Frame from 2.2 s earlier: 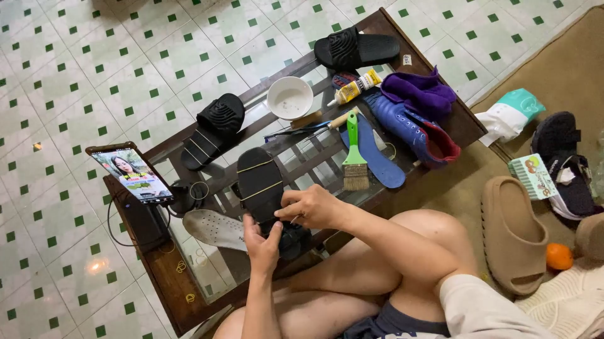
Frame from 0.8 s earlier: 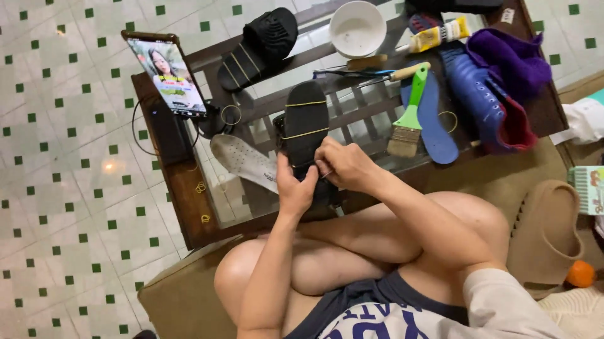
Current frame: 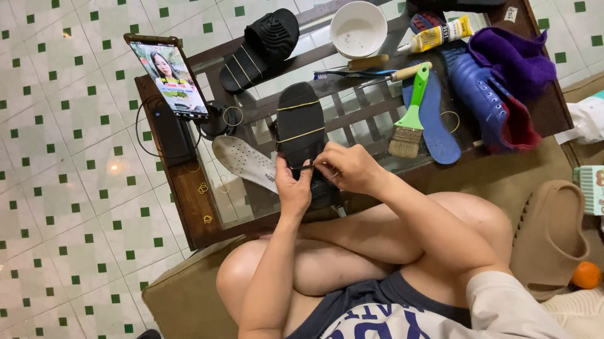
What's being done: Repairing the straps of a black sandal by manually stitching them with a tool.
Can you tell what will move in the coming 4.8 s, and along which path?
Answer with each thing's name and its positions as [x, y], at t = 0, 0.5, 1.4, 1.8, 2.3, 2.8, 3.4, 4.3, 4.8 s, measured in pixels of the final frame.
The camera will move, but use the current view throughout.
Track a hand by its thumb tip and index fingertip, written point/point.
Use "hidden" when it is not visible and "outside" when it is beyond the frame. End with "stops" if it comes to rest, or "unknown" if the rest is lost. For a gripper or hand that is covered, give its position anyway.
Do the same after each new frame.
thin metal tool: [319, 166] [333, 156] [324, 157] [321, 157] [320, 154] [324, 156] [321, 154] [326, 170] [326, 173]
left hand: [309, 159]/[296, 144] [310, 161]/[297, 147] [310, 167]/[296, 147] [311, 168]/[297, 147] [312, 168]/[301, 149] [311, 168]/[298, 148] [310, 165]/[297, 144] [312, 172]/[305, 152] [316, 173]/[308, 150]
right hand: [319, 162]/[318, 165] [360, 168]/[345, 161] [332, 156]/[324, 145] [327, 158]/[322, 146] [325, 149]/[327, 147] [327, 158]/[329, 153] [330, 154]/[332, 153] [321, 163]/[325, 162] [326, 163]/[331, 164]

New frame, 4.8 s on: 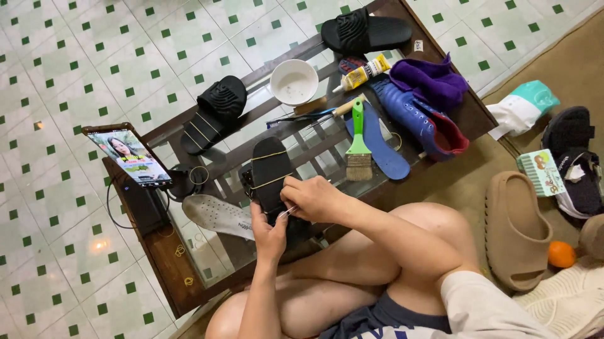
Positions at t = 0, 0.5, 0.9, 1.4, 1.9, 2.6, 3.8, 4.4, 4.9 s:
thin metal tool: [289, 211] [293, 214] [293, 218] [295, 199] [293, 205] [293, 218] [297, 219] [290, 207] [291, 219]
left hand: [282, 213]/[271, 193] [286, 212]/[274, 191] [283, 214]/[271, 192] [282, 211]/[262, 190] [281, 211]/[266, 191] [285, 201]/[257, 190] [278, 210]/[273, 194] [281, 205]/[259, 190] [279, 212]/[278, 204]
right hand: [287, 202]/[292, 201] [289, 199]/[290, 202] [288, 203]/[293, 205] [288, 195]/[281, 191] [283, 201]/[279, 201] [287, 200]/[288, 200] [289, 206]/[288, 205] [293, 205]/[294, 197] [293, 204]/[294, 204]

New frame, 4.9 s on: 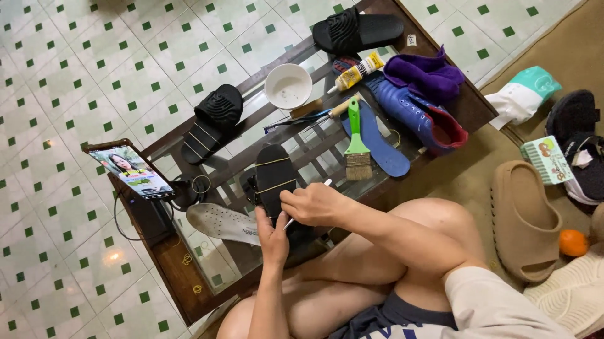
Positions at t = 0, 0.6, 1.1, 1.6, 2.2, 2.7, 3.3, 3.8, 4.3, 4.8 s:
black sandal with rubber bands: [277, 186] [272, 184] [275, 183] [274, 183] [273, 183] [272, 180] [270, 181] [263, 185] [264, 185] [257, 183]
thin metal tool: [290, 222] [290, 206] [288, 216] [295, 211] [297, 198] [299, 196] [298, 190] [294, 193] [295, 191] [293, 210]
left hand: [279, 216]/[277, 208] [282, 208]/[257, 203] [281, 216]/[271, 204] [285, 211]/[262, 201] [285, 209]/[267, 193] [265, 212]/[258, 202] [258, 216]/[259, 202] [274, 210]/[263, 196] [275, 210]/[263, 193] [269, 211]/[253, 197]
right hand: [290, 207]/[292, 207] [291, 206]/[293, 202] [290, 202]/[296, 204] [289, 207]/[290, 203] [285, 201]/[283, 200] [283, 198]/[281, 197] [285, 194]/[280, 191] [279, 195]/[273, 195] [286, 194]/[293, 195] [289, 211]/[293, 211]

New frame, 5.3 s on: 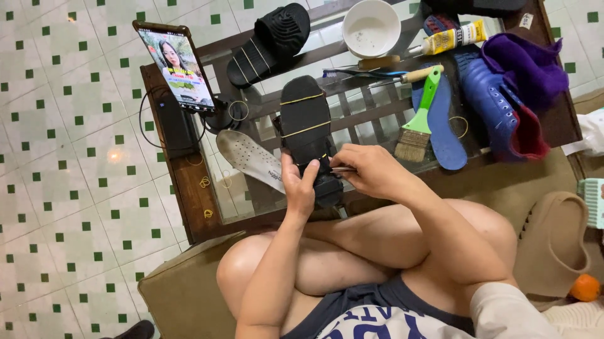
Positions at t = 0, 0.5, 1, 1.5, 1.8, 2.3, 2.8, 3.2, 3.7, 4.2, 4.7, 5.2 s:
black sandal with rubber bands: [306, 126] [310, 128] [312, 123] [307, 123] [301, 129] [323, 124] [322, 117] [318, 116] [324, 119] [327, 122] [315, 118] [312, 119]
thin metal tool: [343, 169] [337, 176] [357, 148] [350, 142] [337, 149] [358, 144] [352, 145] [350, 149] [354, 151] [345, 156] [342, 161] [350, 163]
left hand: [316, 157]/[301, 138] [328, 158]/[302, 135] [332, 158]/[305, 131] [322, 162]/[300, 137] [310, 166]/[291, 140] [311, 158]/[304, 134] [326, 150]/[315, 133] [323, 148]/[311, 127] [319, 151]/[315, 130] [330, 152]/[317, 130] [325, 152]/[309, 132] [325, 151]/[303, 128]
right hand: [340, 172]/[337, 168] [346, 175]/[336, 172] [335, 153]/[337, 151] [324, 161]/[330, 159] [316, 164]/[323, 158] [335, 164]/[339, 154] [334, 154]/[339, 145] [334, 156]/[335, 137] [341, 146]/[340, 144] [341, 151]/[345, 150] [338, 152]/[338, 154] [341, 158]/[336, 160]

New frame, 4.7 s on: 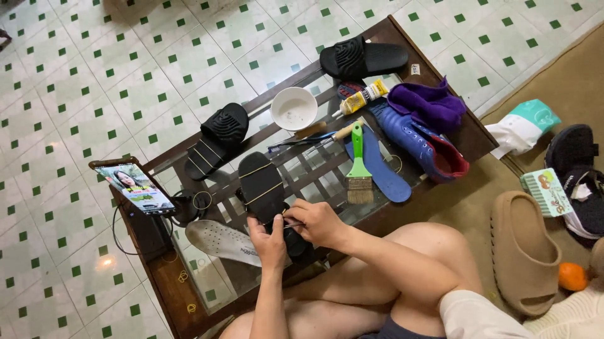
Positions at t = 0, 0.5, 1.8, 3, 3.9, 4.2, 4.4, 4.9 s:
thin metal tool: [293, 224] [298, 225] [307, 225] [315, 206] [302, 213] [302, 217] [303, 220] [303, 224]
left hand: [280, 218]/[261, 204] [279, 217]/[254, 202] [285, 218]/[259, 204] [288, 219]/[267, 206] [282, 216]/[266, 204] [285, 217]/[270, 206] [286, 216]/[273, 209] [290, 220]/[269, 204]
right hand: [287, 217]/[287, 219] [289, 222]/[286, 225] [307, 221]/[296, 218] [305, 203]/[297, 204] [294, 215]/[285, 212] [295, 214]/[288, 212] stops

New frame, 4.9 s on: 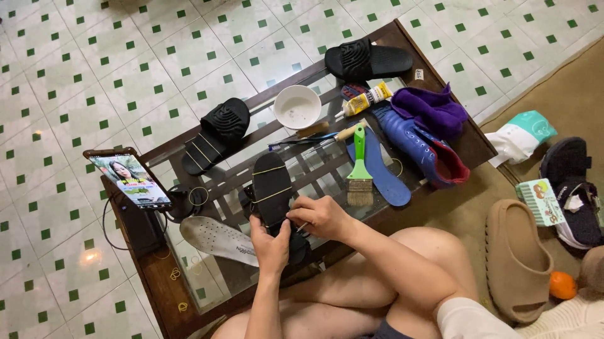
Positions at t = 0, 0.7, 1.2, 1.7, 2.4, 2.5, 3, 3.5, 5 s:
left hand: [288, 222]/[268, 204] [287, 221]/[264, 204] [288, 221]/[263, 204] [287, 219]/[275, 215] [289, 221]/[278, 218] [290, 225]/[271, 209] [294, 224]/[271, 206] [294, 220]/[274, 206] [292, 221]/[281, 213]
right hand: [292, 215]/[291, 217] [293, 216]/[294, 218] [291, 214]/[293, 217] [295, 217]/[294, 216] [296, 220]/[297, 217] [294, 222]/[299, 223] [302, 219]/[302, 221] stops

